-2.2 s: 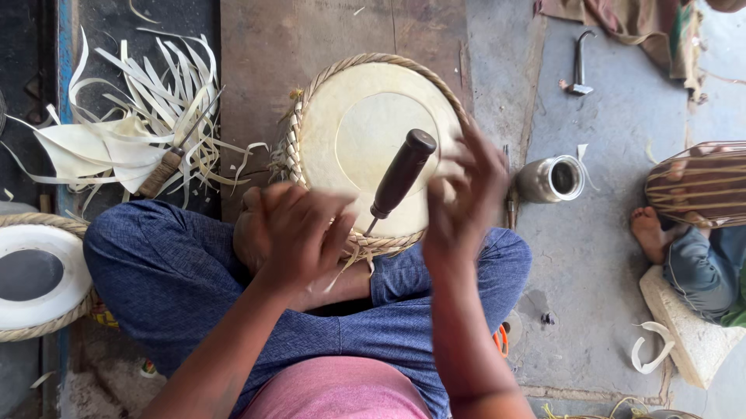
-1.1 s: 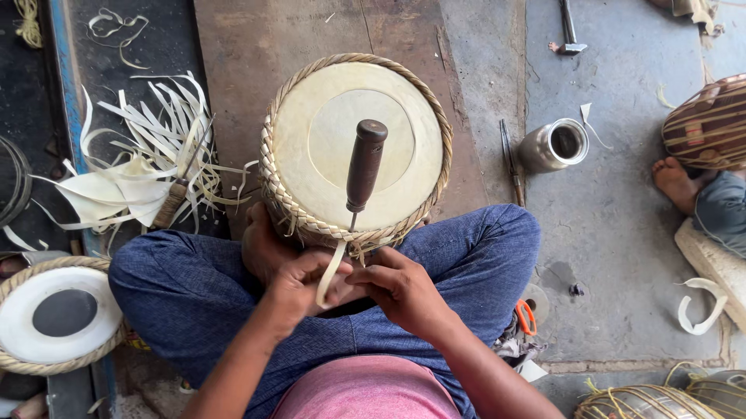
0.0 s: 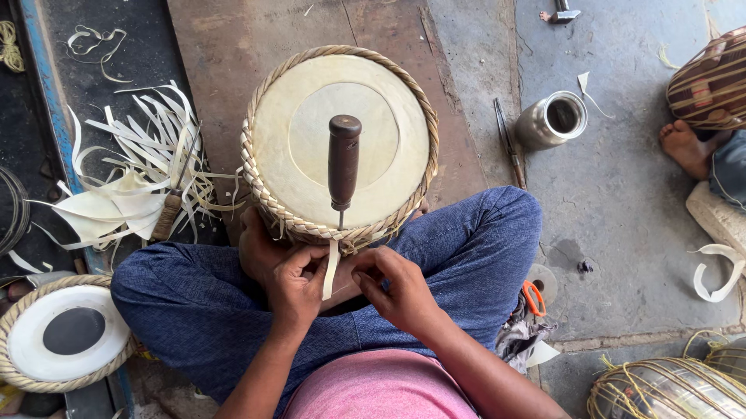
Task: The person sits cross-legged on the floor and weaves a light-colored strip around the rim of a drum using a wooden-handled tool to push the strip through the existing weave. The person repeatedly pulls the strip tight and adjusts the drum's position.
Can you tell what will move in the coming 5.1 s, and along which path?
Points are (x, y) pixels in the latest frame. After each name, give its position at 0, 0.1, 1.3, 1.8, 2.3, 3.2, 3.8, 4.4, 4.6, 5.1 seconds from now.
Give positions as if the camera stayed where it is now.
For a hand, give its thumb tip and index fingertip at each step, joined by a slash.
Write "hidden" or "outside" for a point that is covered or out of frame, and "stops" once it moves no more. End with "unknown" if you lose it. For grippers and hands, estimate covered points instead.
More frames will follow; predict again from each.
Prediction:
tabla drum with braided rim: (340, 147) (340, 147) (346, 155) (336, 159) (337, 156) (339, 157) (335, 158) (332, 161) (348, 155) (338, 159)
wooden-handled awl: (343, 166) (343, 166) (351, 173) (454, 186) (415, 356) (415, 356) (490, 287) (587, 125) (670, 97) (438, 146)
pale rawhide lacing strip: (331, 270) (330, 270) (335, 279) (349, 270) (363, 261) (400, 205) (365, 135) stops
left hand: (336, 256)/(330, 254) (339, 255)/(332, 251) (338, 260)/(347, 238) (350, 260)/(354, 236) (352, 255)/(357, 233) (363, 249)/(352, 242) (339, 254)/(333, 241) (341, 258)/(333, 242) (345, 256)/(339, 244) (340, 261)/(336, 244)
right hand: (356, 277)/(356, 261) (356, 272)/(355, 254) (340, 154)/(357, 118) (495, 176)/(454, 165) (392, 262)/(401, 228) (390, 202)/(388, 190) (476, 302)/(468, 282) (569, 126)/(592, 113) (614, 113)/(645, 92) (488, 112)/(476, 103)

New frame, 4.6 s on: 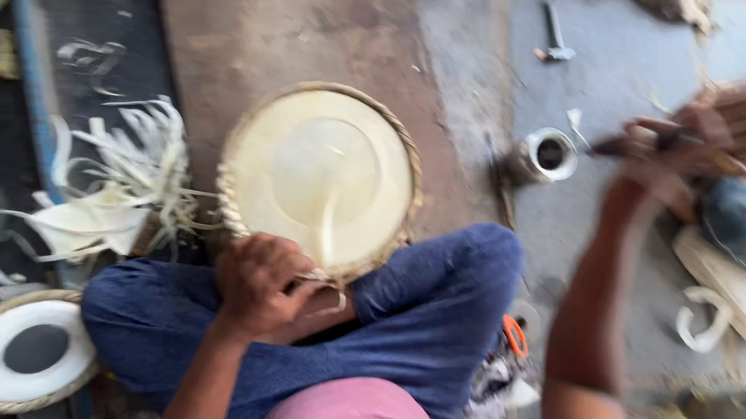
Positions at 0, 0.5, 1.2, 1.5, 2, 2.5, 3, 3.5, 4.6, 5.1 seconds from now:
tabla drum with braided rim: (321, 184) (313, 188) (309, 189) (306, 178) (316, 179) (317, 172) (317, 172) (317, 172) (317, 172) (327, 176)
wooden-handled awl: (641, 142) (390, 197) (234, 199) (254, 241) (315, 213) (315, 213) (315, 213) (315, 213) (315, 213) (317, 203)
pale rawhide lacing strip: (339, 303) (339, 303) (339, 303) (339, 303) (339, 303) (318, 312) (319, 301) (315, 290) (323, 284) (327, 299)
left hand: (313, 288)/(305, 277) (306, 294)/(300, 278) (296, 249)/(293, 243) (288, 253)/(282, 238) (281, 280)/(276, 276) (312, 293)/(314, 293) (337, 312)/(335, 285) (317, 276)/(317, 267) (322, 274)/(315, 270) (330, 277)/(341, 267)
right hand: (589, 151)/(619, 133) (445, 163)/(436, 152) (251, 172)/(240, 193) (235, 216)/(241, 221) (386, 208)/(385, 208) (323, 330)/(319, 332) (335, 310)/(334, 299) (362, 288)/(364, 277) (352, 248)/(361, 236) (306, 184)/(303, 141)

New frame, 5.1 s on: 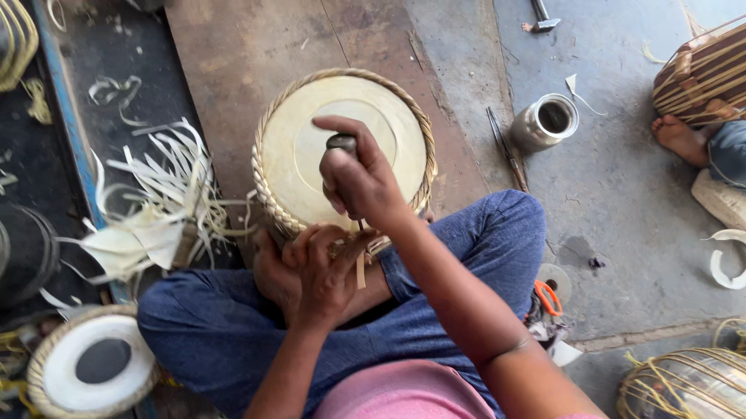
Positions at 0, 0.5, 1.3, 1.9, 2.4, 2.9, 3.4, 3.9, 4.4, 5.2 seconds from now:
tabla drum with braided rim: (344, 158) (343, 175) (342, 165) (342, 162) (342, 163) (341, 169) (339, 168) (342, 167) (347, 163) (328, 165)
wooden-handled awl: (343, 175) (407, 288) (402, 286) (402, 286) (402, 286) (403, 292) (400, 296) (422, 222) (371, 212) (451, 288)
pale rawhide lacing strip: (360, 270) (358, 266) (390, 220) (403, 245) (367, 190) stops
left hand: (359, 251)/(369, 238) (352, 253)/(362, 230) (353, 258)/(352, 226) (361, 248)/(347, 242) (366, 250)/(352, 237) (350, 232)/(345, 225) (175, 183)/(168, 195) (348, 260)/(341, 236) (375, 255)/(370, 243) (378, 249)/(370, 245)
right hand: (333, 156)/(323, 120) (403, 330)/(401, 303) (385, 198)/(392, 198) (361, 224)/(365, 219) (466, 145)/(454, 161) (385, 302)/(389, 279) (395, 307)/(397, 286) (477, 211)/(483, 178) (397, 195)/(414, 180) (459, 321)/(441, 270)

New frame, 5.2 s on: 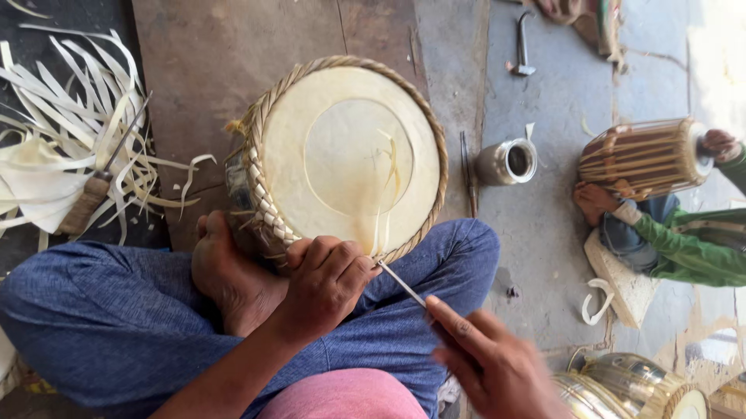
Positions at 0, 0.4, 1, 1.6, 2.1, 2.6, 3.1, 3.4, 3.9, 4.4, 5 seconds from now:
tabla drum with braided rim: (343, 163) (351, 174) (363, 194) (363, 194) (363, 194) (361, 193) (361, 193) (358, 195) (363, 197) (356, 188) (355, 184)
wooden-handled awl: (449, 328) (401, 341) (394, 352) (404, 363) (404, 363) (386, 340) (396, 370) (431, 390) (420, 412) (420, 412) (408, 391)
pale rawhide lacing strip: (371, 198) (371, 198) (383, 246) (406, 308) (389, 295) (371, 252) (381, 255) (371, 260) (394, 313) (371, 313) (379, 311)
left hand: (377, 270)/(371, 266) (374, 280)/(370, 275) (378, 243)/(376, 237) (399, 329)/(389, 321) (397, 314)/(383, 313) (361, 266)/(349, 265) (377, 273)/(367, 269) (359, 281)/(355, 271) (345, 289)/(348, 266) (348, 292)/(345, 280) (352, 291)/(346, 280)
right hand: (442, 359)/(434, 303) (410, 348)/(391, 305) (401, 331)/(394, 305) (418, 340)/(405, 329) (404, 323)/(401, 285) (369, 347)/(369, 294) (379, 341)/(352, 308) (410, 400)/(405, 380) (403, 325)/(403, 329) (364, 304)/(352, 306) (417, 410)/(406, 377)

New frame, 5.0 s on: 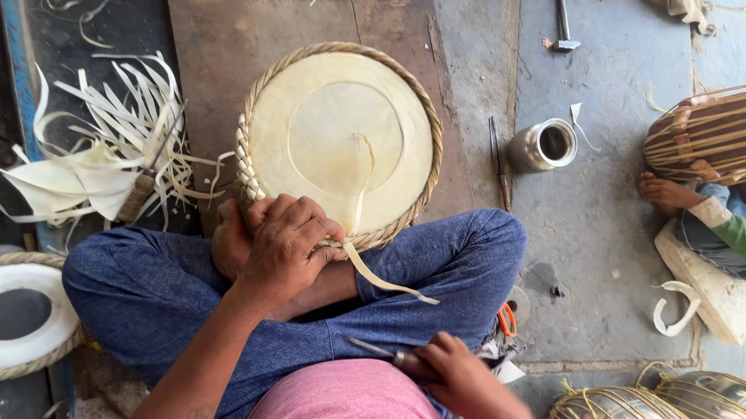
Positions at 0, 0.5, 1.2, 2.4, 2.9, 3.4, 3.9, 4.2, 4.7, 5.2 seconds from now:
tabla drum with braided rim: (339, 147) (335, 146) (329, 140) (331, 153) (328, 165) (330, 167) (326, 162) (332, 167) (339, 163) (339, 160)
wooden-handled awl: (414, 364) (493, 222) (389, 213) (382, 322) (376, 330) (376, 330) (376, 330) (376, 330) (379, 332) (390, 313)
pale rawhide lacing strip: (365, 186) (365, 186) (365, 186) (365, 186) (400, 263) (389, 267) (362, 252) (345, 242) (353, 230) (362, 227)
left hand: (346, 253)/(338, 240) (347, 252)/(340, 240) (348, 244)/(339, 236) (353, 252)/(343, 239) (376, 221)/(376, 220) (377, 240)/(372, 229) (383, 276)/(379, 273) (347, 244)/(336, 246) (348, 240)/(338, 241) (360, 246)/(357, 238)
right hand: (426, 388)/(415, 354) (552, 230)/(558, 185) (410, 232)/(419, 197) (391, 312)/(375, 280) (433, 277)/(410, 264) (427, 267)/(410, 273) (408, 274)/(392, 245) (400, 284)/(399, 247) (378, 325)/(378, 284) (387, 328)/(392, 291)

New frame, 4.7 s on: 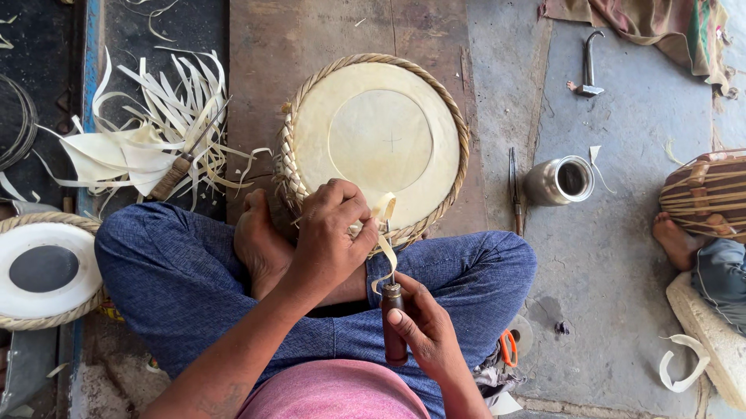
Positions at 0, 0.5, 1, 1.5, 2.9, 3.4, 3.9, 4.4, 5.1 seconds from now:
tabla drum with braided rim: (374, 151) (374, 149) (376, 146) (378, 151) (393, 123) (365, 122) (356, 110) (359, 107) (367, 114)
wooden-handled awl: (393, 317) (404, 302) (414, 364) (414, 364) (420, 346) (434, 194) (416, 175) (406, 180) (394, 172)
pale rawhide lacing strip: (384, 209) (391, 209) (393, 204) (409, 269) (452, 29) stops
left hand: (373, 224)/(365, 223) (384, 231)/(382, 223) (371, 241)/(379, 223) (368, 243)/(378, 217) (419, 153)/(406, 132) (389, 73)/(371, 78) (380, 68)/(369, 73) (382, 69)/(370, 76) (391, 98)/(378, 102)
right hand: (390, 313)/(393, 276) (397, 320)/(405, 287) (416, 320)/(413, 312) (453, 301)/(451, 293) (423, 347)/(425, 332) (433, 214)/(444, 174) (424, 184)/(426, 153) (424, 179)/(410, 154) (391, 184)/(403, 151)

